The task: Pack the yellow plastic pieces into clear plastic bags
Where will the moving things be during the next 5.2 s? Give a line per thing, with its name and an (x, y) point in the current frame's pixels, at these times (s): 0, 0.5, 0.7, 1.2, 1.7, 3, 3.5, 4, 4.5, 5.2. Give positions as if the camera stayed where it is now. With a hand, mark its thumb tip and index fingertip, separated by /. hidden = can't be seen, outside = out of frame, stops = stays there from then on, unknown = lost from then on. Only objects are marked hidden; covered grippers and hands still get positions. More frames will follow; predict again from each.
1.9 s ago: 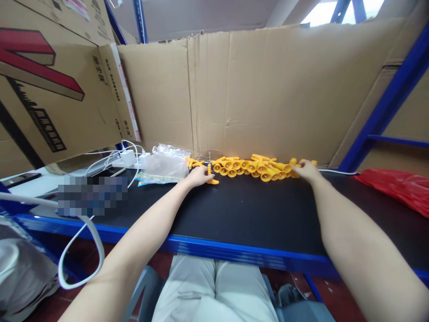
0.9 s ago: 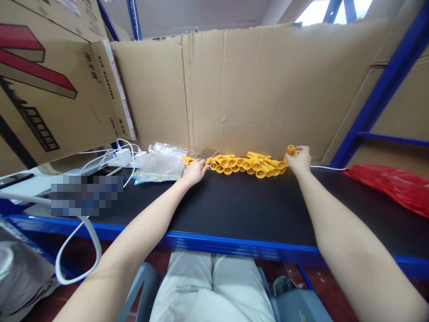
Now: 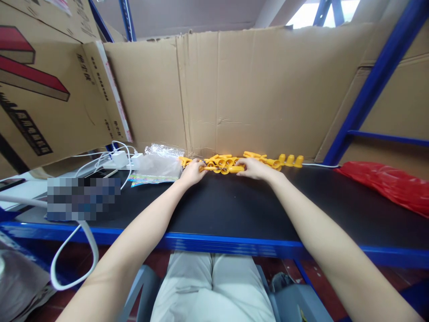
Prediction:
left hand: (207, 170)/(207, 169) (211, 172)/(210, 168) (213, 173)/(210, 167) (212, 173)/(211, 168) (212, 173)/(211, 167) (212, 172)/(211, 167) (213, 172)/(211, 167) stops
right hand: (239, 174)/(236, 168) (234, 173)/(231, 167) (233, 174)/(230, 168) (233, 176)/(229, 166) (233, 164)/(230, 168) (233, 163)/(235, 177) (234, 173)/(232, 171) (233, 167)/(236, 175) (235, 159)/(235, 177) (234, 173)/(233, 168)

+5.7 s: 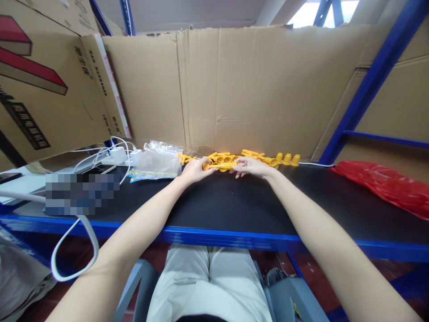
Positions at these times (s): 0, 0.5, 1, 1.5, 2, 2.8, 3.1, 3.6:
yellow T-handle corkscrew: (210, 165) (211, 166) (212, 165) (213, 165) (231, 144) hidden hidden hidden
yellow plastic corkscrew sleeve: (227, 165) (227, 165) (227, 164) (228, 162) (245, 146) (234, 152) stops
left hand: (215, 169)/(210, 165) (216, 169)/(209, 165) (217, 169)/(210, 164) (218, 170)/(212, 161) (196, 167)/(193, 161) (199, 170)/(196, 168) (199, 170)/(197, 169) (194, 168)/(201, 162)
right hand: (233, 168)/(232, 167) (234, 165)/(232, 168) (233, 161)/(231, 169) (234, 159)/(232, 164) (244, 145)/(250, 145) (231, 156)/(233, 149) (239, 154)/(241, 142) (283, 152)/(282, 148)

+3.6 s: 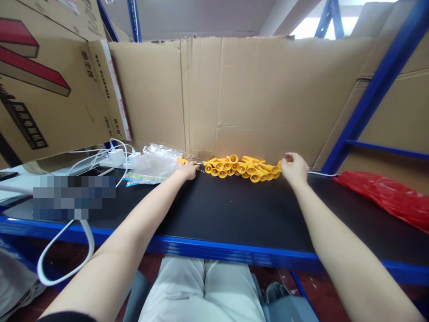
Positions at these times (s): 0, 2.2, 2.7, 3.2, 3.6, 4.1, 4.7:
yellow T-handle corkscrew: (191, 164) (197, 171) (197, 173) (195, 168) (197, 168) (201, 173) (204, 176)
yellow plastic corkscrew sleeve: hidden (282, 167) (276, 163) (269, 158) (261, 152) (229, 172) (226, 177)
left hand: (193, 173)/(200, 167) (200, 173)/(197, 175) (200, 174)/(197, 176) (198, 171)/(199, 168) (201, 170)/(201, 165) (202, 176)/(203, 171) (205, 178)/(206, 173)
right hand: (284, 160)/(284, 155) (280, 173)/(277, 171) unknown

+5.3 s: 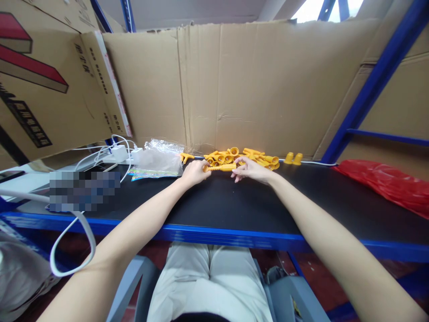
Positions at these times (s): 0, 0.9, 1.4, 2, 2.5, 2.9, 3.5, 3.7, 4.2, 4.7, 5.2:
yellow T-handle corkscrew: (209, 168) (210, 166) (210, 166) (211, 166) (211, 167) (211, 167) (212, 166) (212, 166) (212, 162) (247, 139) hidden
yellow plastic corkscrew sleeve: (227, 167) (227, 166) (227, 164) (227, 164) (226, 165) (228, 166) (228, 165) (228, 165) (229, 161) (254, 148) (248, 153)
left hand: (209, 171)/(210, 166) (209, 169)/(210, 164) (210, 169)/(210, 164) (215, 171)/(211, 165) (215, 171)/(211, 166) (216, 172)/(211, 166) (215, 172)/(211, 166) (212, 172)/(211, 166) (210, 168)/(210, 156) (197, 170)/(190, 165) (196, 169)/(188, 166)
right hand: (232, 170)/(234, 166) (231, 165)/(234, 169) (231, 166)/(230, 161) (232, 166)/(231, 161) (232, 163)/(231, 167) (233, 171)/(230, 160) (233, 168)/(231, 162) (233, 168)/(232, 162) (235, 165)/(235, 158) (252, 150)/(251, 143) (247, 157)/(244, 148)

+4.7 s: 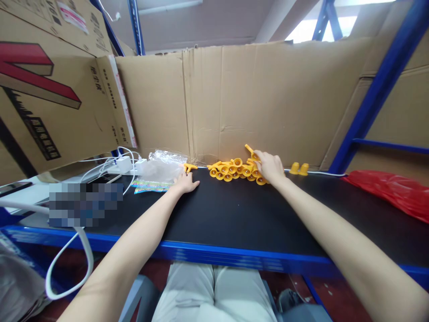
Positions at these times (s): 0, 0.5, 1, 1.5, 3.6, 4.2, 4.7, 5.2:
yellow plastic corkscrew sleeve: (258, 159) (252, 164) stops
yellow T-handle corkscrew: (190, 167) (190, 167) (190, 167) (192, 168) (195, 158) (208, 183) (215, 189) (212, 190)
left hand: (200, 181)/(192, 176) (199, 181)/(191, 177) (195, 179)/(186, 173) (194, 176)/(190, 175) (193, 151)/(192, 149) (215, 173)/(214, 173) (222, 190)/(222, 190) (216, 187)/(215, 180)
right hand: (256, 161)/(254, 154) (251, 168)/(247, 159) (279, 165)/(278, 159) (278, 169)/(275, 163) (277, 169)/(273, 165) stops

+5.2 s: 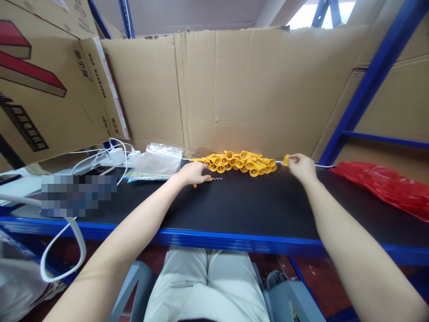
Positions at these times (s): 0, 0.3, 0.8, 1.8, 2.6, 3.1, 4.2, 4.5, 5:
yellow T-handle corkscrew: (204, 180) (204, 180) (210, 181) (211, 180) (210, 181) (204, 170) (207, 171) (208, 170) (211, 169)
yellow plastic corkscrew sleeve: (286, 160) (286, 160) (286, 160) (286, 160) (288, 164) (256, 149) (236, 168) (237, 168) (232, 169)
left hand: (210, 177)/(209, 171) (207, 183)/(199, 178) (209, 182)/(204, 181) (210, 183)/(205, 181) (206, 184)/(205, 181) (205, 174)/(205, 171) (205, 175)/(206, 171) (206, 176)/(207, 172) (209, 173)/(210, 168)

